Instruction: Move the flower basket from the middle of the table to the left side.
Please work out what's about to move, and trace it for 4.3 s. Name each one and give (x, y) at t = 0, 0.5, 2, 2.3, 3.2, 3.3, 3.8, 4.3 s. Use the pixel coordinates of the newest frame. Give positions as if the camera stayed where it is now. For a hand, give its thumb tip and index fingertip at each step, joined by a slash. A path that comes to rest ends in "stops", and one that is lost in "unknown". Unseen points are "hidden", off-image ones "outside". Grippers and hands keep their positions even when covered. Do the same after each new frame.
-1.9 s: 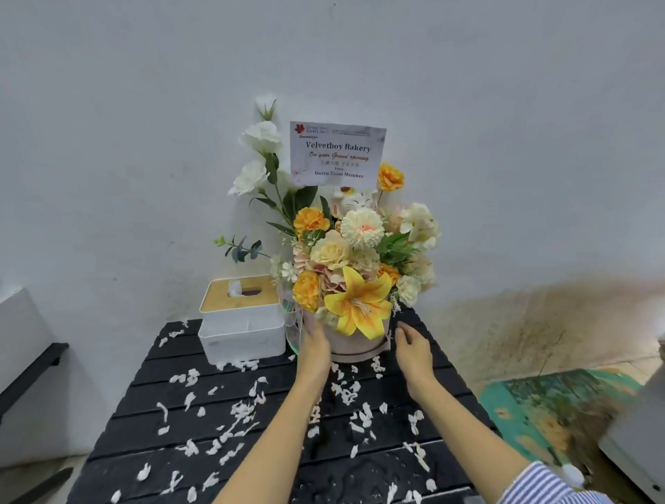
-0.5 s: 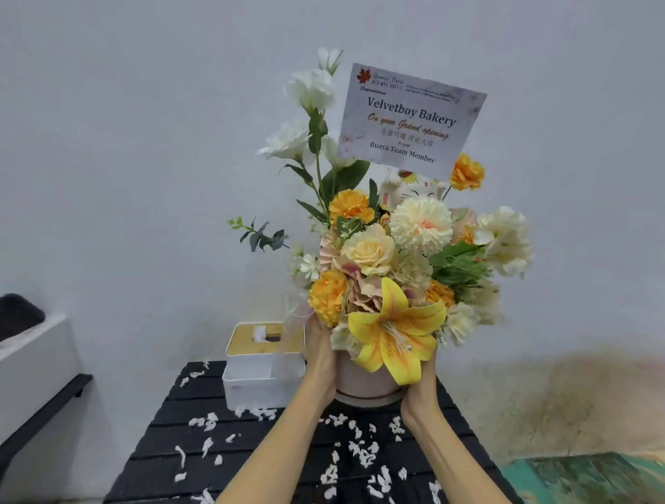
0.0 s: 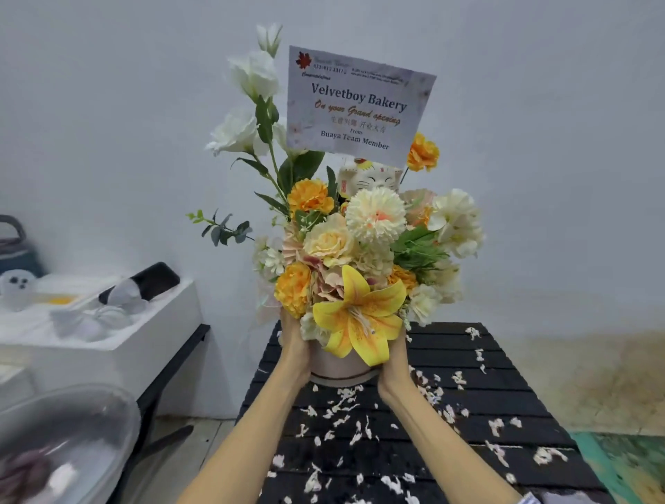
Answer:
flower basket with greeting card: (348, 260) (313, 308) (310, 312) (291, 315) (288, 314) (293, 312) (306, 314) (327, 323)
left hand: (306, 325)/(305, 310) (281, 359)/(279, 342) (275, 332)/(281, 341) (257, 334)/(270, 345) (263, 334)/(277, 349) (263, 334)/(278, 349) (275, 331)/(288, 346) (283, 343)/(292, 353)
right hand: (389, 314)/(376, 305) (354, 346)/(349, 343) (335, 358)/(333, 343) (345, 404)/(337, 413) (332, 416)/(332, 414) (331, 417)/(330, 415) (380, 383)/(374, 388) (393, 390)/(388, 408)

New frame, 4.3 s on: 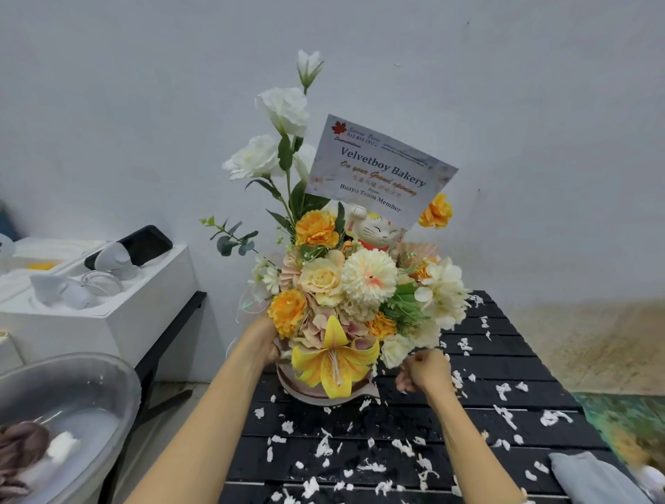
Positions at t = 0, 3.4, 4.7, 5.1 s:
flower basket with greeting card: (343, 291) (312, 289) stops
light gray rag: (592, 478) (592, 478) (592, 478) outside
left hand: (293, 311)/(304, 322) (273, 341)/(275, 341) (507, 426)/(484, 372) (557, 474)/(550, 432)
right hand: (405, 358)/(401, 376) (336, 322)/(338, 329) (551, 402)/(548, 387) outside/(604, 485)

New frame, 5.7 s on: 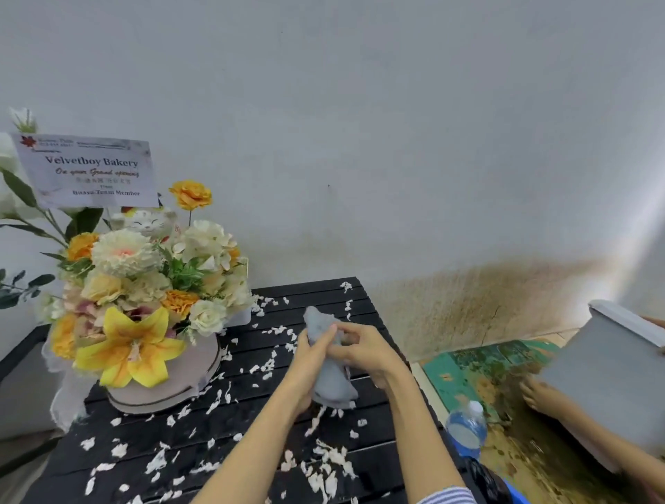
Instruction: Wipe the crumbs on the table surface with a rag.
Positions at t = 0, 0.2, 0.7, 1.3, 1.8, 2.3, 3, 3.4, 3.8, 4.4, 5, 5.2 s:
light gray rag: (329, 362) (298, 321) (336, 281) (339, 321) (346, 306) (305, 289) (291, 334) (259, 293) (289, 340) (280, 314) (249, 332) (274, 367)
bunch of white tissue crumbs: (296, 436) (296, 436) (296, 436) (325, 347) (343, 351) (343, 351) (291, 368) (295, 346) (300, 359) (291, 367) (291, 367) (295, 375)
left hand: (338, 332)/(326, 330) (296, 310)/(293, 296) (344, 285)/(352, 269) (320, 314)/(348, 312) (372, 305)/(377, 300) (301, 286)/(312, 279) (292, 319)/(303, 305) (273, 291)/(267, 283) (299, 326)/(307, 317) (297, 302)/(305, 298) (261, 327)/(267, 316) (286, 351)/(298, 339)
right hand: (324, 348)/(328, 327) (346, 323)/(343, 313) (387, 320)/(382, 316) (387, 327)/(378, 321) (385, 321)/(376, 316) (360, 326)/(350, 321) (343, 322)/(332, 319) (331, 325)/(321, 323) (331, 324)/(320, 321) (340, 321)/(329, 318) (330, 322)/(320, 321) (334, 323)/(323, 320)

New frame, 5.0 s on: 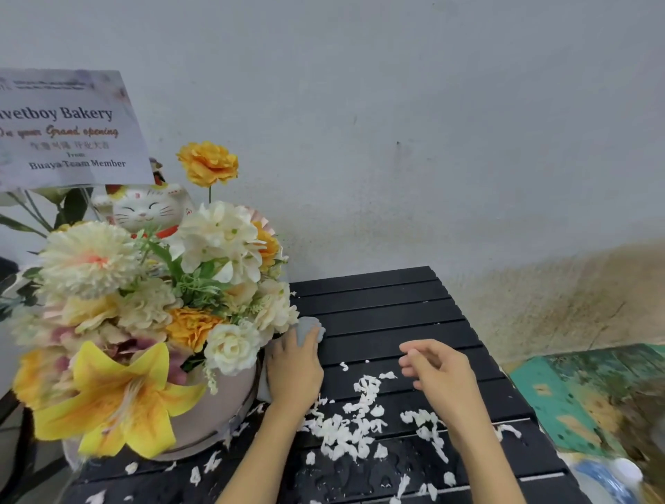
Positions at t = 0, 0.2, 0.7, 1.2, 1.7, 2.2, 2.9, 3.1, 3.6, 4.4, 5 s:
light gray rag: (296, 345) (329, 404) (355, 348) (390, 353) (395, 361) (388, 334) (448, 400) (439, 353) (485, 460) (383, 399) (317, 296)
bunch of white tissue crumbs: (351, 426) (361, 432) (364, 444) (364, 444) (377, 459) (374, 457) (417, 473) (393, 452) (425, 490) (360, 476) (369, 458)
left hand: (311, 343)/(318, 326) (347, 386)/(363, 368) (384, 335)/(391, 317) (406, 338)/(421, 319) (422, 363)/(427, 332) (395, 321)/(407, 303) (479, 415)/(506, 404) (450, 345)/(470, 333) (502, 481)/(537, 497) (409, 400)/(428, 396) (339, 297)/(333, 284)
right hand: (413, 352)/(397, 350) (418, 354)/(402, 351) (437, 351)/(423, 347) (472, 411)/(451, 393) (442, 426)/(457, 396) (448, 425)/(462, 397) (516, 456)/(489, 404) (577, 453)/(532, 405) (592, 447)/(553, 414) (443, 432)/(458, 389) (439, 401)/(453, 366)

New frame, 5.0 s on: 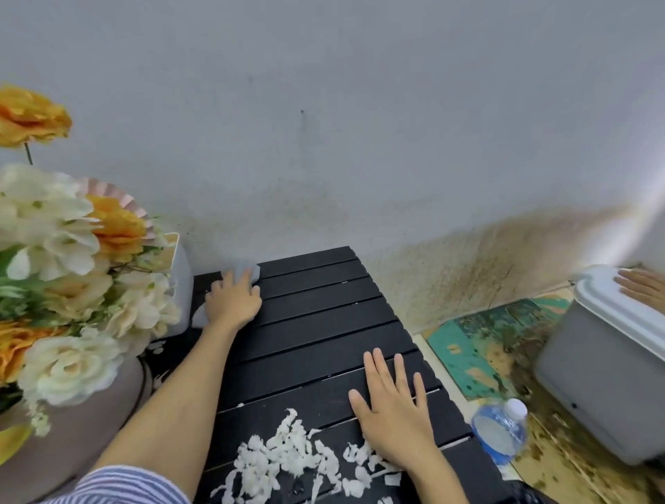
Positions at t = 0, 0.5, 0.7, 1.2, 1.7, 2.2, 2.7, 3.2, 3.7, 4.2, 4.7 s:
light gray rag: (229, 288) (269, 408) (195, 353) (234, 415) (240, 420) (163, 464) (198, 438) (321, 486) outside outside outside
bunch of white tissue crumbs: (286, 457) (267, 498) outside outside outside outside outside outside outside outside outside
left hand: (253, 286)/(247, 273) (273, 387)/(299, 360) (197, 349)/(204, 323) (212, 407)/(245, 371) (242, 435)/(281, 389) (181, 471)/(199, 415) (218, 421)/(214, 389) (337, 469)/(363, 429) outside outside outside/(379, 459)
right hand: (356, 383)/(370, 344) (360, 387)/(373, 350) (357, 390)/(367, 355) (351, 396)/(358, 364) (348, 388)/(354, 365) (337, 459)/(341, 423) (429, 464)/(410, 422) outside/(424, 449) outside/(449, 492) outside/(464, 493) outside/(526, 487)

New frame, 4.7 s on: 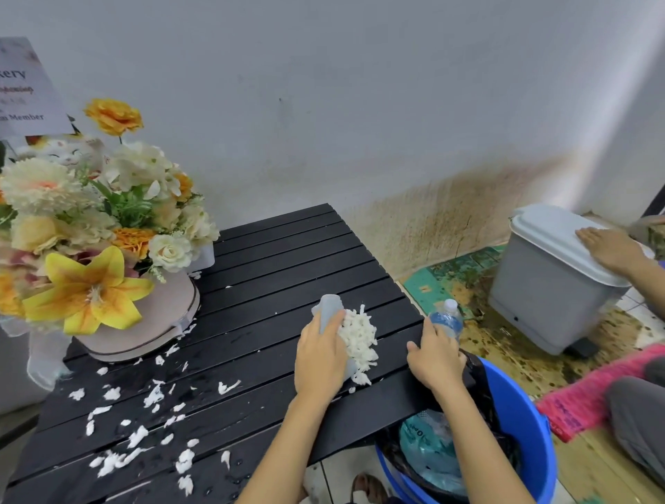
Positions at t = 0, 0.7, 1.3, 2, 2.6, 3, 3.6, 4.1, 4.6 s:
light gray rag: (332, 330) (374, 332) (343, 365) (358, 381) (398, 353) (340, 332) (421, 347) (398, 355) (394, 338)
bunch of white tissue crumbs: (357, 341) (376, 364) (379, 367) (406, 357) (423, 343) (420, 345) (460, 364) (455, 385) (462, 439)
left hand: (327, 335)/(341, 307) (369, 318)/(403, 326) (347, 356)/(357, 328) (343, 373)/(350, 335) (384, 338)/(383, 304) (348, 316)/(355, 295) (432, 328)/(444, 306) (401, 335)/(406, 308) (388, 317)/(394, 290)
right hand: (410, 339)/(427, 315) (429, 350)/(428, 317) (505, 363)/(480, 324) (473, 375)/(456, 380) (479, 371)/(452, 366) (486, 355)/(466, 350) (509, 359)/(490, 346) (508, 356)/(491, 344) (513, 355)/(498, 345)

